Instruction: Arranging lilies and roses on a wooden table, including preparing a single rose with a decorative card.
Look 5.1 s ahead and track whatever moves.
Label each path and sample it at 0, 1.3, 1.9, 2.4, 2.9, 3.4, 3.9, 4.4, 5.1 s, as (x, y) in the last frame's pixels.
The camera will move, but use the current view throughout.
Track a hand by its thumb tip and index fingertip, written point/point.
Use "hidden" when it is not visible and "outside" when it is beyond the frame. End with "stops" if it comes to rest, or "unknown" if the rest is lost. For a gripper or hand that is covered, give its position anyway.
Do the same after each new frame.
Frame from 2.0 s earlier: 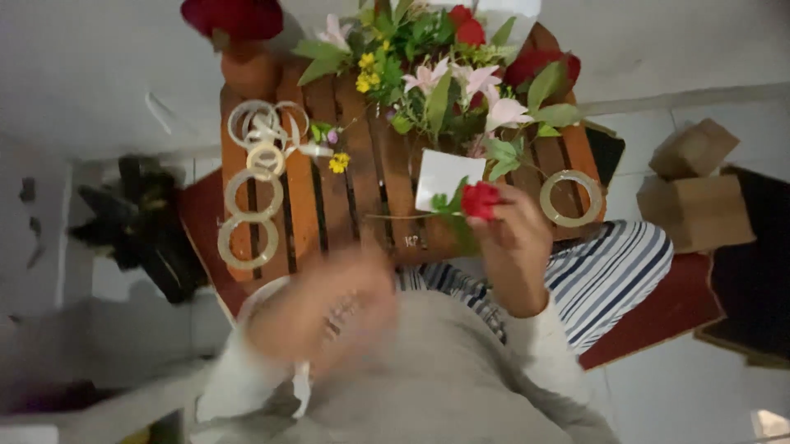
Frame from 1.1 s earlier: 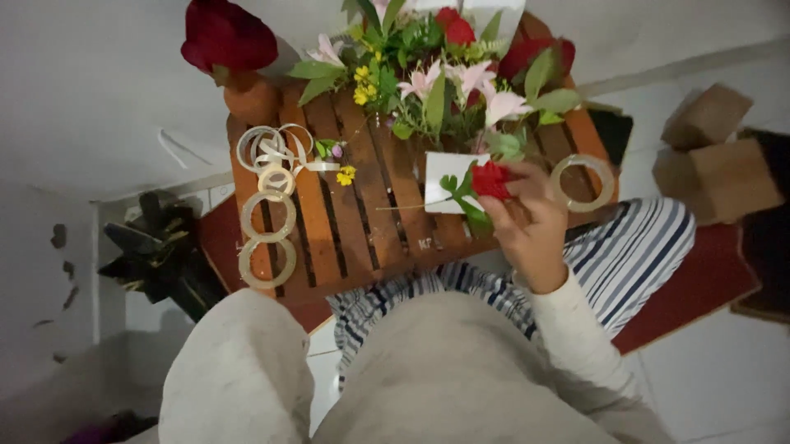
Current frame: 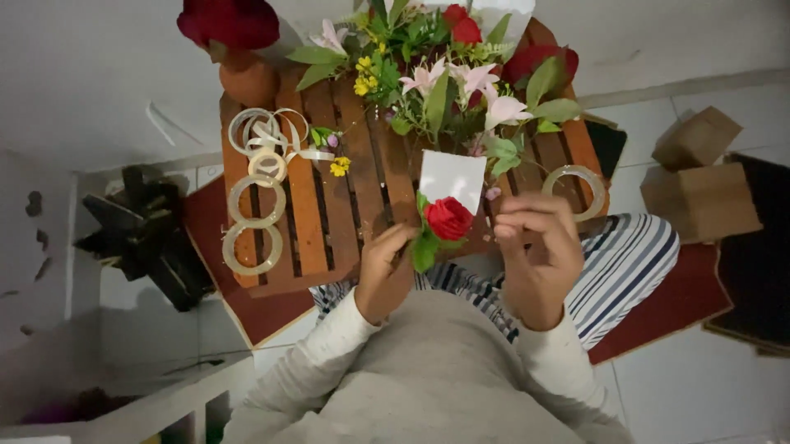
small red rose with green leaves: (446, 221) (445, 232) (452, 258) (443, 252) (435, 249) (441, 240) (422, 203) (549, 158) (543, 166)
left hand: (417, 243)/(433, 238) (409, 242)/(424, 243) (415, 252)/(428, 257) (411, 238)/(425, 247) (403, 238)/(423, 248) (418, 248)/(429, 245) (441, 232)/(436, 229) (439, 203)/(412, 179) (442, 207)/(423, 171)
right hand: (505, 220)/(496, 214) (461, 242)/(470, 245) (468, 253)/(448, 232) (472, 234)/(467, 209) (472, 233)/(474, 236) (458, 246)/(462, 245) (431, 240)/(426, 239) (505, 204)/(491, 195) (497, 216)/(485, 211)

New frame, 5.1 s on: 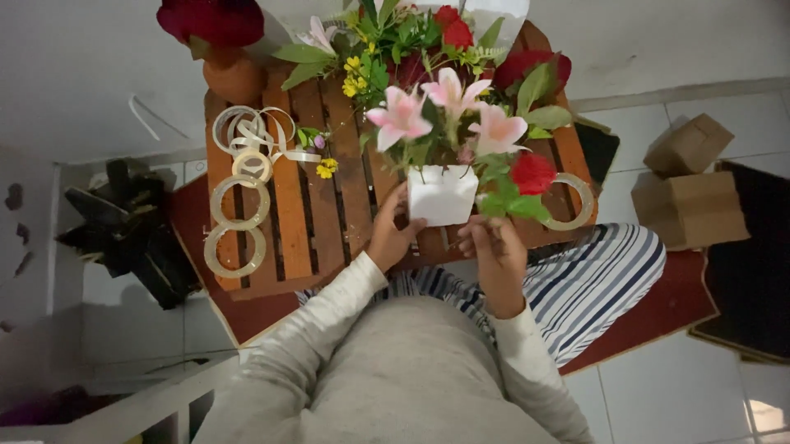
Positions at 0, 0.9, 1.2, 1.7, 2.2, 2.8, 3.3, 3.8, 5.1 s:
small red rose with green leaves: (530, 176) (523, 225) (484, 209) (479, 220) (442, 227) (449, 239) (436, 224) (444, 232) (429, 218)
white foam block with pink lilies: (441, 195) (435, 211) (432, 213) (434, 212) (433, 209) (432, 216) (430, 208) stops
left hand: (429, 213)/(411, 175) (419, 218)/(406, 185) (418, 222)/(412, 194) (415, 222)/(418, 204) (422, 222)/(423, 206) (422, 221)/(422, 203) (421, 223)/(419, 204) (420, 222)/(421, 210) (429, 228)/(420, 215)
right hand: (482, 225)/(470, 220) (478, 210)/(481, 189) (464, 205)/(467, 193) (451, 205)/(454, 207) (423, 221)/(431, 209) (477, 216)/(464, 225) (427, 227)/(437, 215) (434, 221)/(426, 224) (439, 213)/(439, 206)

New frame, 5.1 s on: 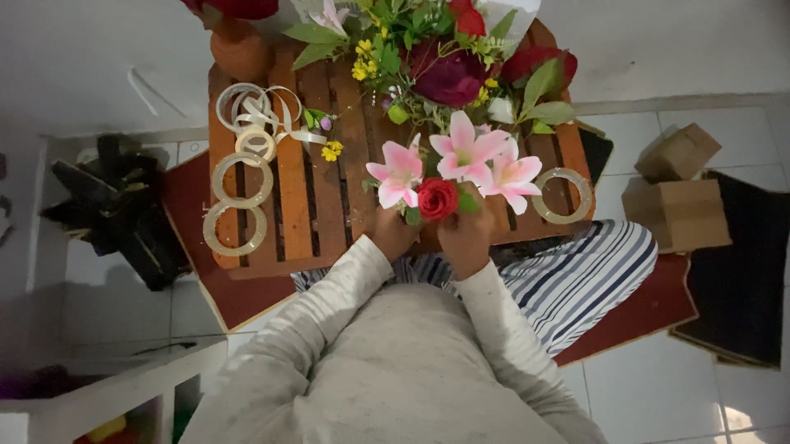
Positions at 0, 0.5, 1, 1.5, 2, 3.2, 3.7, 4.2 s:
small red rose with green leaves: (437, 200) (441, 199) (437, 198) (429, 194) (362, 161) (361, 128) stops
white foam block with pink lilies: (441, 192) (442, 187) (441, 189) (439, 187) (387, 206) (393, 198) (408, 205) (408, 205)
red rose with pale fern sprigs: (469, 22) (469, 22) (469, 22) (469, 22) (469, 22) outside (579, 66) (572, 39)
left hand: (434, 212)/(425, 200) (436, 209)/(423, 199) (436, 202)/(429, 192) (437, 203)/(427, 218) (371, 227)/(359, 195) (378, 226)/(373, 205) (375, 205)/(363, 207) (395, 128)/(399, 114)
right hand: (447, 195)/(448, 187) (448, 197)/(445, 190) (451, 194)/(447, 186) (447, 195)/(446, 182) (462, 136)/(460, 129) (503, 13)/(521, 5) (515, 77)/(514, 78) (497, 56)/(495, 65)

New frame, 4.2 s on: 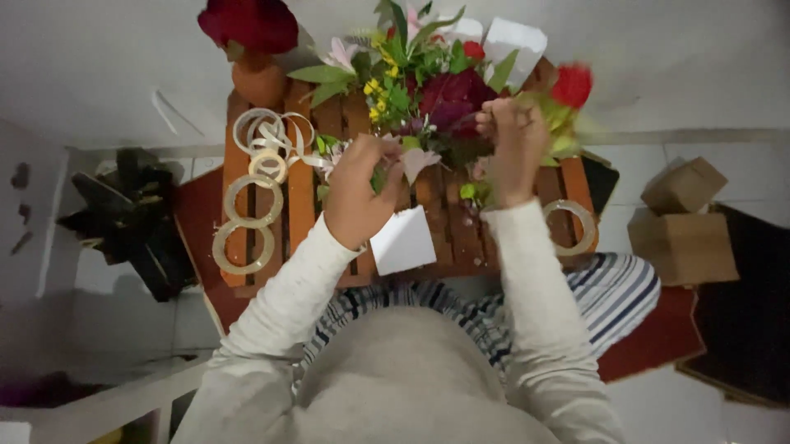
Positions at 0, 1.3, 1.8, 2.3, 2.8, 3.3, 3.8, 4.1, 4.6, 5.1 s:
red rose with pale fern sprigs: (569, 90) (383, 159) (380, 152) (371, 153) (376, 177) (402, 206) (461, 252) (455, 254) stops
left hand: (399, 166)/(403, 153) (385, 198)/(391, 188) (377, 186)/(379, 180) (388, 209)/(383, 192) (412, 218)/(417, 195) (437, 238)/(457, 239) (441, 259)/(457, 275) (423, 265)/(434, 278) (422, 258)/(436, 260) (420, 258)/(434, 257)
right hand: (498, 101)/(497, 109) (440, 299)/(434, 318) (430, 282)/(427, 300) (429, 271)/(429, 284) (455, 256)/(445, 271) (433, 268)/(430, 281) (450, 283)/(464, 268) (467, 273)/(470, 275) (441, 274)/(470, 238) (451, 268)/(461, 263)

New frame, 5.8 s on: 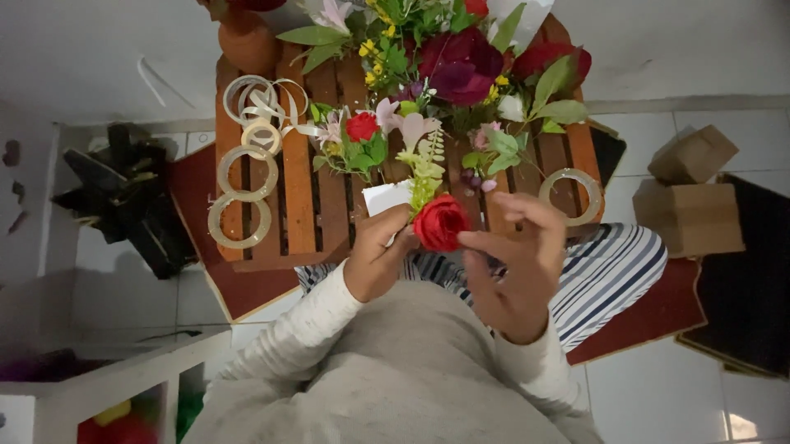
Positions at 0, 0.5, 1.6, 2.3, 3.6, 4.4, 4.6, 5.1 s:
red rose with pale fern sprigs: (441, 222) (446, 222) (449, 235) (453, 208) (452, 232) (446, 232) (433, 214) (440, 200)
left hand: (412, 221)/(420, 245) (421, 226)/(422, 248) (417, 221)/(403, 247) (417, 212)/(429, 216) (420, 218)/(433, 231) (414, 220)/(424, 234) (408, 213)/(418, 221) (408, 211)/(417, 218)
right hand: (470, 249)/(463, 241) (440, 230)/(458, 236) (469, 216)/(466, 208) (431, 216)/(461, 202) (462, 227)/(459, 192) (465, 214)/(461, 207) (491, 210)/(487, 202) (445, 204)/(459, 209)

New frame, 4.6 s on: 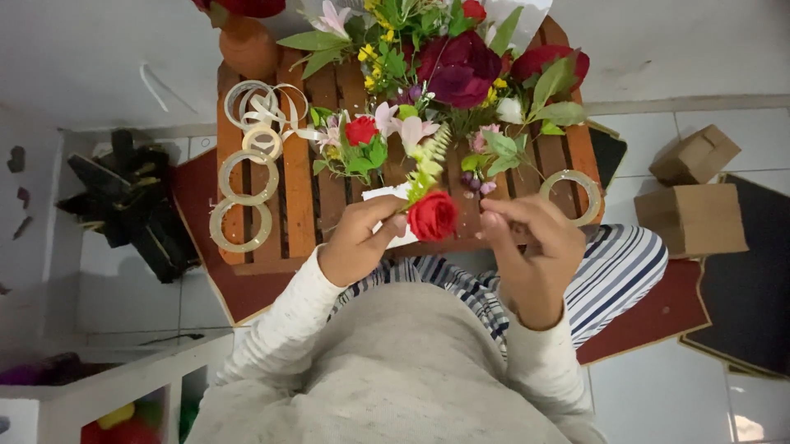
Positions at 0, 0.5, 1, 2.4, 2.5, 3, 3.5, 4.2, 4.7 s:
red rose with pale fern sprigs: (432, 215) (438, 201) (430, 219) (401, 239) (403, 240) (399, 239) (404, 234) (409, 196) (435, 192)
left hand: (407, 214)/(417, 222) (406, 212)/(416, 219) (398, 203)/(410, 229) (411, 218)/(400, 243) (411, 219)/(407, 242) (404, 217)/(414, 235) (402, 219)/(418, 216) (401, 215)/(415, 194) (424, 216)/(421, 197)
right hand: (489, 210)/(485, 202) (443, 205)/(457, 209) (425, 238)/(439, 222) (439, 227)/(437, 213) (429, 228)/(428, 222) (453, 187)/(442, 210) (431, 224)/(432, 217) (457, 226)/(463, 215) (482, 247)/(456, 257)

